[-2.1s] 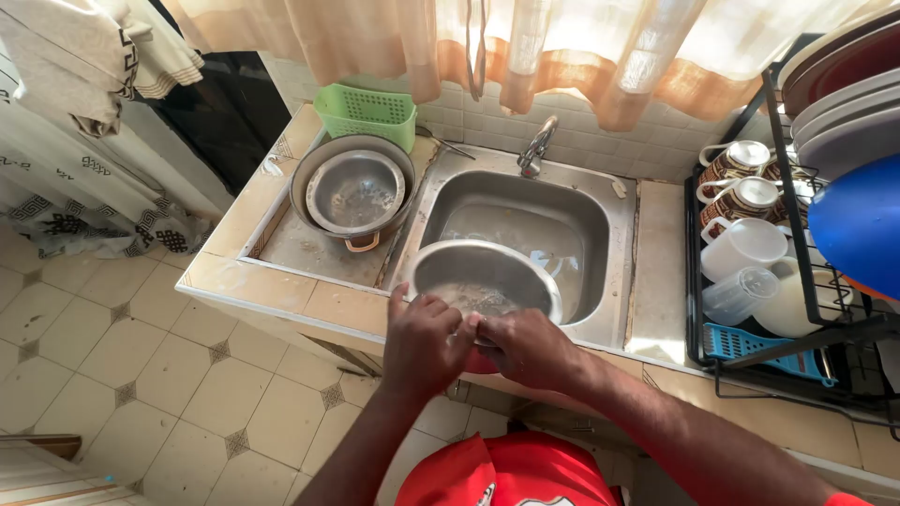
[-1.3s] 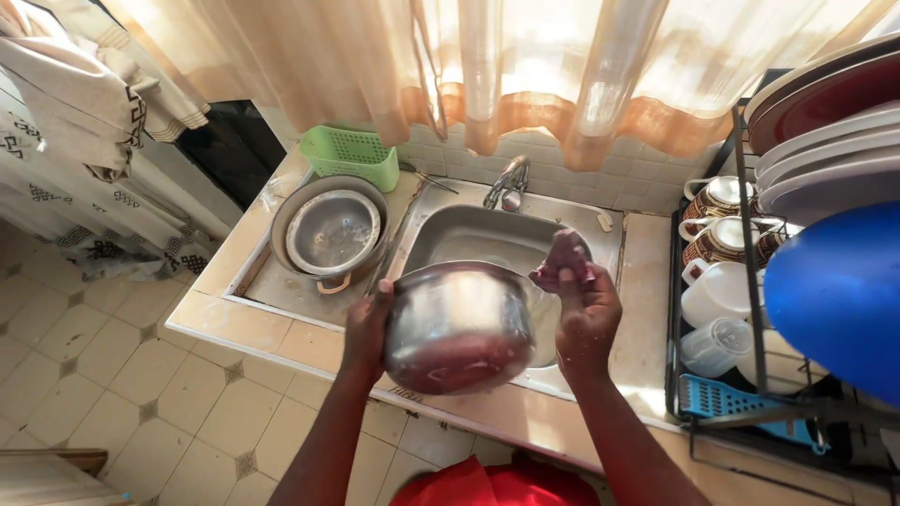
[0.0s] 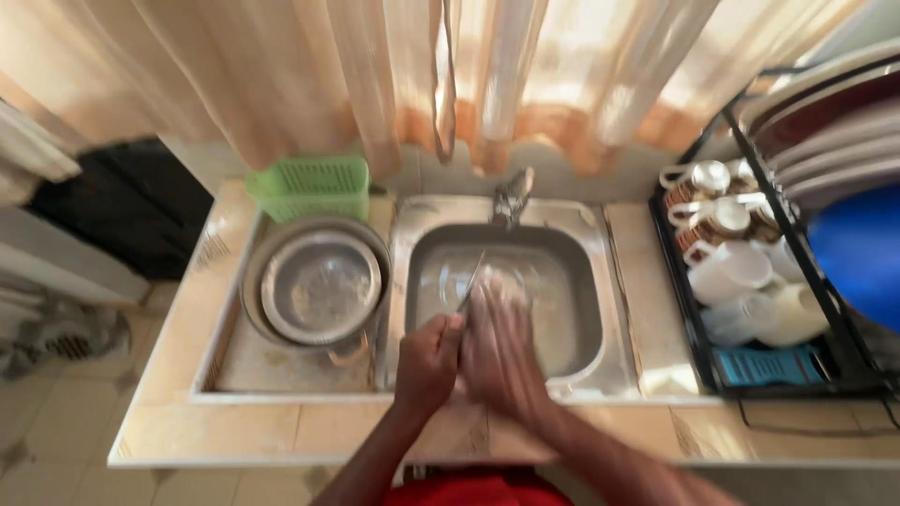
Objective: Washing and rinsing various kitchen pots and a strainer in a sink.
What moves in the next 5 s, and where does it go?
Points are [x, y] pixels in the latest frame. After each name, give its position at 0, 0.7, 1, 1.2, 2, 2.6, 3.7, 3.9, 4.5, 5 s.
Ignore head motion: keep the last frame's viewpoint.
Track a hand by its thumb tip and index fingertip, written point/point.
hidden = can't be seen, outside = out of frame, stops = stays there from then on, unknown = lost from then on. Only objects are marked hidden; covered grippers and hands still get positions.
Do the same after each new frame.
large aluminium pot: [485, 302] [515, 336] [487, 314] [476, 306] [482, 297] [472, 317] [472, 311] [480, 318] [469, 319] [474, 324]
left hand: [455, 318]/[444, 352] [474, 342]/[469, 374] [427, 324]/[446, 348] [421, 329]/[441, 320] [419, 318]/[439, 312] [414, 317]/[432, 305] [428, 318]/[453, 321] [429, 323]/[443, 322] [414, 324]/[432, 322] [413, 328]/[432, 318]
right hand: [465, 332]/[474, 289] [519, 266]/[523, 275] [539, 273]/[515, 280] [544, 308]/[522, 302] [473, 338]/[472, 292] [536, 295]/[532, 258] [493, 338]/[514, 284] [526, 260]/[519, 246] [504, 362]/[550, 309] [537, 286]/[518, 291]

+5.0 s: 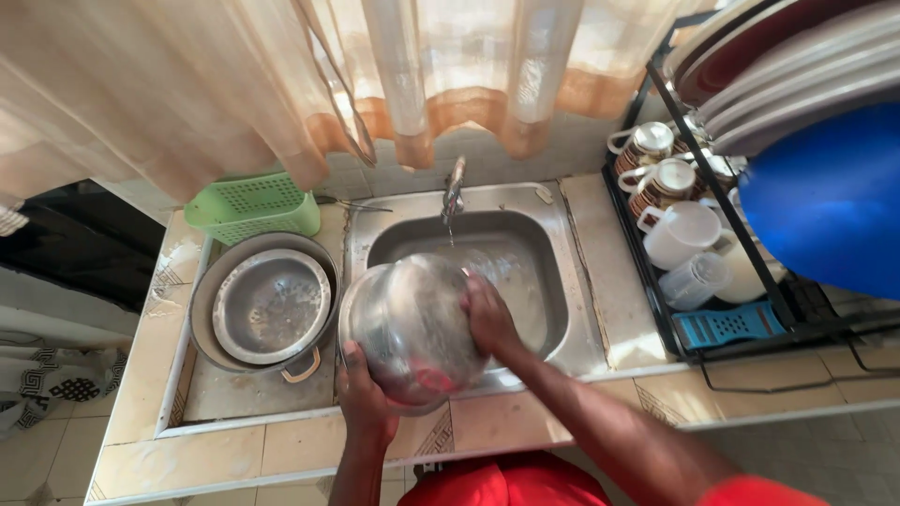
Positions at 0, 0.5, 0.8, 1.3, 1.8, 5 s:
purple scouring cloth: hidden hidden hidden [526, 382] [539, 328] hidden
left hand: [347, 345]/[372, 330] [355, 342]/[383, 331] [366, 353]/[380, 377] [382, 361]/[394, 390] [358, 366]/[388, 375] unknown
right hand: [477, 282]/[462, 289] [422, 275]/[412, 271] [471, 311]/[466, 314] [534, 348]/[509, 369] [541, 325]/[534, 323] unknown

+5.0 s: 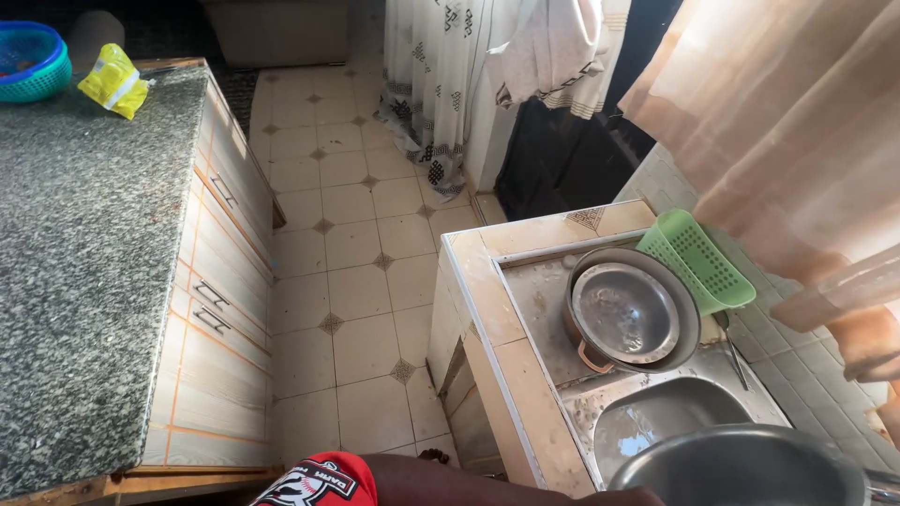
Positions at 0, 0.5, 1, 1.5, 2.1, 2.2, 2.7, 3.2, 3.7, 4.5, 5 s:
large aluminium pot: hidden [728, 424] [706, 430] [524, 325] [436, 267] [434, 263] [529, 329] outside [587, 317] [507, 267] outside
purple scouring cloth: hidden hidden hidden [693, 485] [545, 338] [538, 312] [536, 305] [534, 298] stops

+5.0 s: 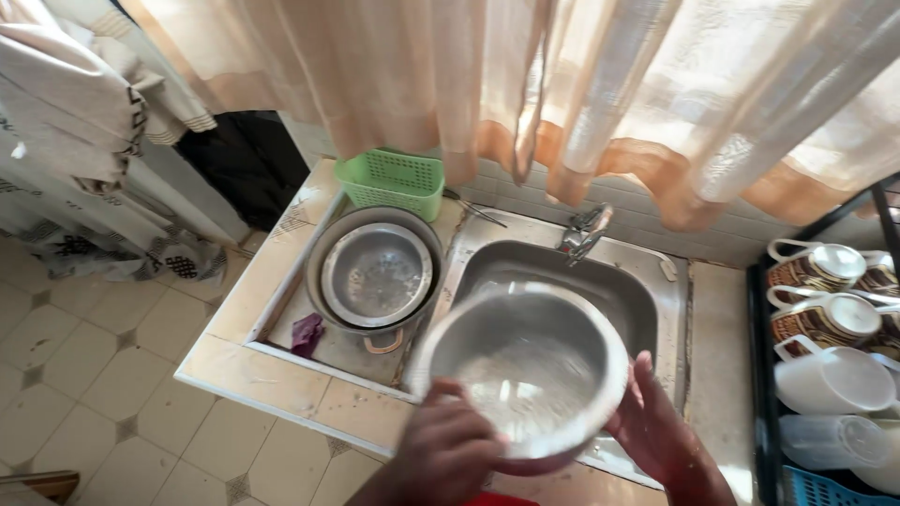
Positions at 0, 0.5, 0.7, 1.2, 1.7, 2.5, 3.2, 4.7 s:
large aluminium pot: [523, 374] [550, 368] [539, 368] [540, 366] [514, 363] [478, 369] [286, 398] [225, 341]
small aluminium pot: [377, 274] [377, 274] [377, 274] [368, 264] [378, 252] [480, 378] [295, 398] [217, 344]
copper-coloured pot with cream interior and handles: [374, 273] [374, 273] [374, 273] [374, 273] [374, 273] [374, 273] [374, 273] [619, 331]
left hand: [486, 452]/[492, 457] [506, 414]/[502, 360] [413, 323]/[401, 297] [409, 306]/[410, 282] [364, 251]/[370, 254] [469, 450]/[433, 372] [239, 460]/[242, 432] [542, 267]/[537, 257]
right hand: [642, 355]/[576, 345] [607, 404]/[602, 369] [597, 404]/[596, 379] [594, 408]/[604, 394] [570, 410]/[568, 376] [526, 409]/[518, 371] [411, 345]/[412, 337] [642, 425]/[625, 399]

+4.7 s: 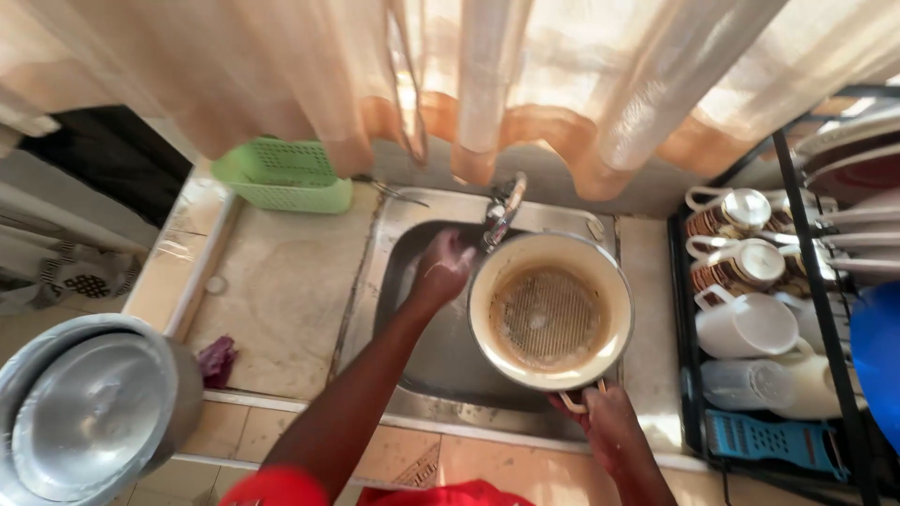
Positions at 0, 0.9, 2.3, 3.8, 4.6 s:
copper-coloured pot with cream interior and handles: [550, 311] [509, 305] [450, 299] [448, 289] [440, 274]
left hand: [469, 249]/[464, 238] [434, 288]/[448, 289] [380, 313]/[382, 304] [344, 336]/[348, 322] [325, 344]/[332, 329]
right hand: [579, 399]/[563, 373] [546, 376]/[531, 361] [517, 327]/[512, 310] [515, 319]/[501, 288] [486, 311]/[471, 307]

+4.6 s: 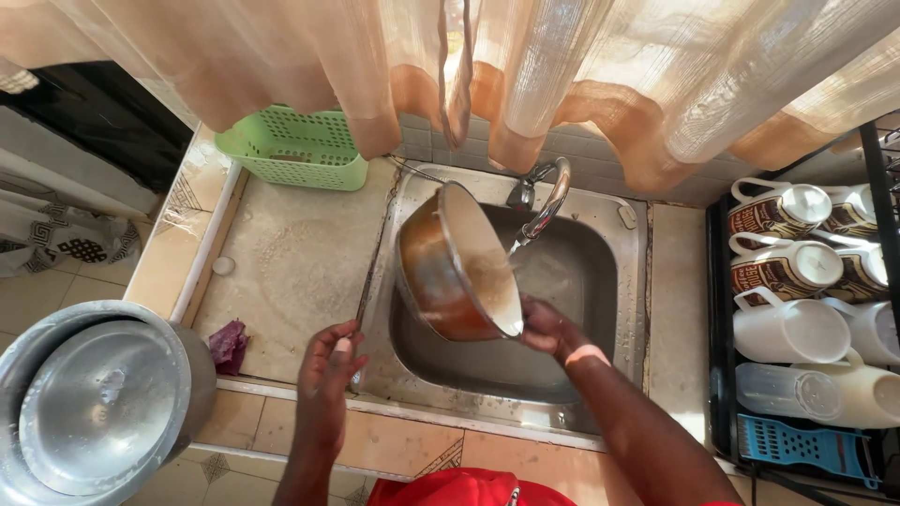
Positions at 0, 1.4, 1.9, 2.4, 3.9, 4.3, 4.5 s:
copper-coloured pot with cream interior and handles: [458, 263] [459, 247] [475, 247] [477, 255] [483, 262] stops
left hand: [346, 347]/[352, 329] [417, 274]/[382, 241] [430, 284]/[396, 234] [434, 280]/[410, 224] [438, 292]/[412, 235] [445, 289]/[424, 234] [444, 290]/[421, 235]
right hand: [506, 303]/[489, 298] [485, 322]/[490, 307] [475, 304]/[468, 279] [512, 279]/[500, 268] [471, 313]/[457, 296] [520, 288]/[507, 275] [496, 309]/[482, 282]

